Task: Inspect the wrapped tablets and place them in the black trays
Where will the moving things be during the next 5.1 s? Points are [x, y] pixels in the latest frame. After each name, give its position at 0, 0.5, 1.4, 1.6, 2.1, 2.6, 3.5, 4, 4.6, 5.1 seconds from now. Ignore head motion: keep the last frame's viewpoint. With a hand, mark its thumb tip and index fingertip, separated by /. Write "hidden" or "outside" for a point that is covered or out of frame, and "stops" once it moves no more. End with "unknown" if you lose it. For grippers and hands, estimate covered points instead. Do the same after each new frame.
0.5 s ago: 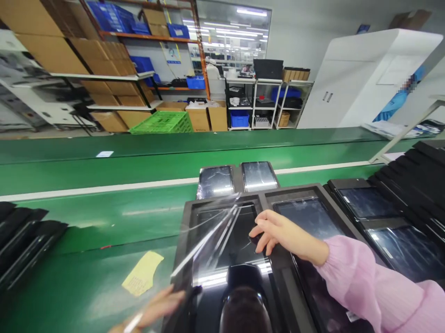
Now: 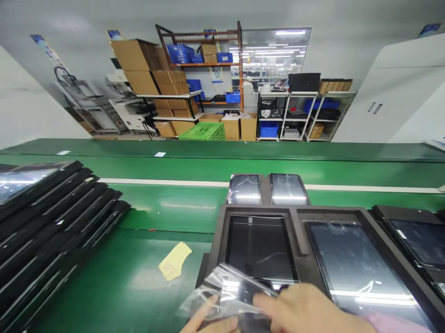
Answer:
tablet in clear plastic wrap: [362, 273] [362, 273] [362, 273] [362, 273] [362, 273] [362, 273] [356, 298] [399, 324] [264, 283] [258, 272]
right hand: [277, 313]/[266, 306] [393, 322]/[364, 278] [394, 255]/[378, 239] [352, 223]/[347, 220] outside outside [376, 268]/[387, 266] [402, 272]/[388, 271] [289, 261]/[290, 261] [278, 245]/[281, 255]

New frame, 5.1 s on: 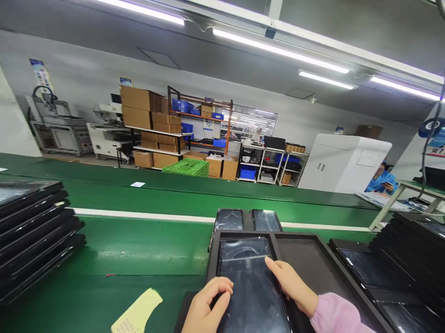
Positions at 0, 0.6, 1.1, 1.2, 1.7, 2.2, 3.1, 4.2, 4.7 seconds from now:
tablet in clear plastic wrap: hidden [259, 257] [282, 301] [284, 307] [280, 326] [278, 311] [262, 269] [251, 257] [252, 255]
tablet in clear plastic wrap: [249, 287] [259, 224] [285, 294] [287, 300] [284, 316] [282, 302] [288, 267] [259, 253] [261, 252]
left hand: [228, 291]/[230, 300] [238, 263]/[231, 253] outside/[263, 296] outside/[266, 305] outside/[262, 315] outside/[258, 303] [246, 219]/[251, 227] [254, 218]/[255, 214] [254, 220]/[254, 215]
right hand: [264, 260]/[266, 273] [296, 269]/[288, 249] [317, 321]/[292, 283] [317, 327]/[293, 288] outside/[299, 299] [320, 329]/[298, 292] [279, 241]/[270, 229] [256, 218]/[253, 215] [258, 223]/[254, 218]

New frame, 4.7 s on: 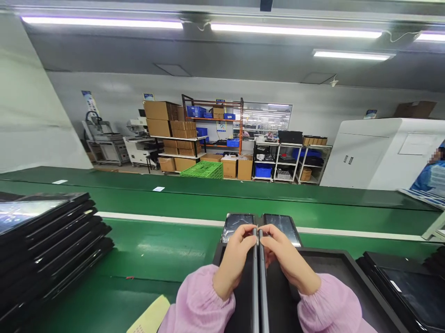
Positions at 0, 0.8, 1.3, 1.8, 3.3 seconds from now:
tablet in clear plastic wrap: [255, 282] [253, 325] outside outside [270, 292]
tablet in clear plastic wrap: [264, 282] [264, 325] outside outside [281, 294]
left hand: [255, 238]/[257, 230] [257, 252]/[258, 228] [263, 257]/[258, 233] [271, 287]/[280, 248] [262, 241]/[262, 220]
right hand: [260, 242]/[256, 234] [259, 254]/[253, 232] [268, 260]/[268, 231] [300, 282]/[285, 236] [277, 258]/[269, 231]

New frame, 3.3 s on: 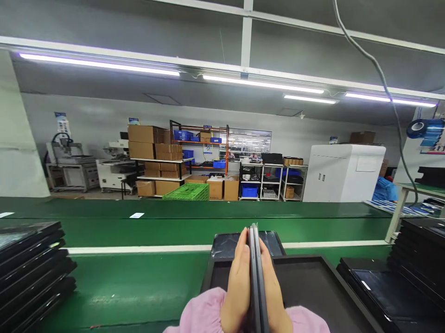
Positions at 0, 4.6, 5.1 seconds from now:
tablet in clear plastic wrap: [254, 282] [227, 275] [227, 291]
tablet in clear plastic wrap: [262, 282] [323, 315] [323, 315]
right hand: [259, 254]/[252, 235] [264, 314]/[280, 329] unknown

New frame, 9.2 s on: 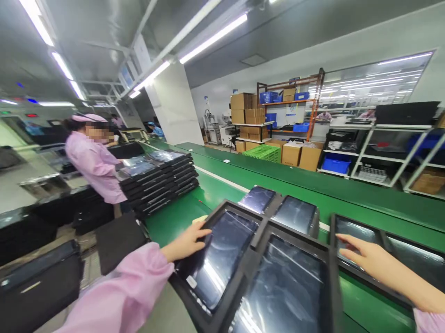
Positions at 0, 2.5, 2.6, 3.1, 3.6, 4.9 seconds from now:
black two-slot foam tray: [250, 273] hidden [248, 290] [248, 273] stops
tablet in clear plastic wrap: [289, 291] [261, 291] [276, 313] [280, 315] [284, 296] [281, 313]
right hand: [331, 250]/[328, 237] [241, 275]/[244, 273] [291, 263]/[288, 264] [309, 273]/[307, 280] outside outside

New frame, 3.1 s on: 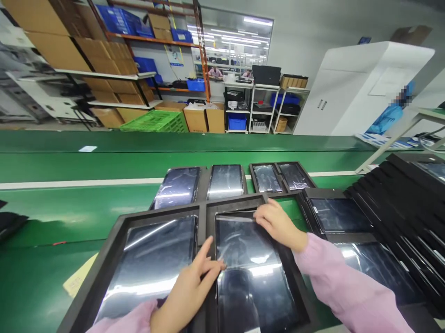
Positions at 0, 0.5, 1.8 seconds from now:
tablet in clear plastic wrap: [250, 273] [247, 257] [251, 273]
left hand: [217, 268]/[220, 240] [206, 258]/[211, 236] [230, 245]/[224, 238]
right hand: [258, 223]/[257, 229] [290, 279]/[272, 274] [282, 293]/[273, 283]

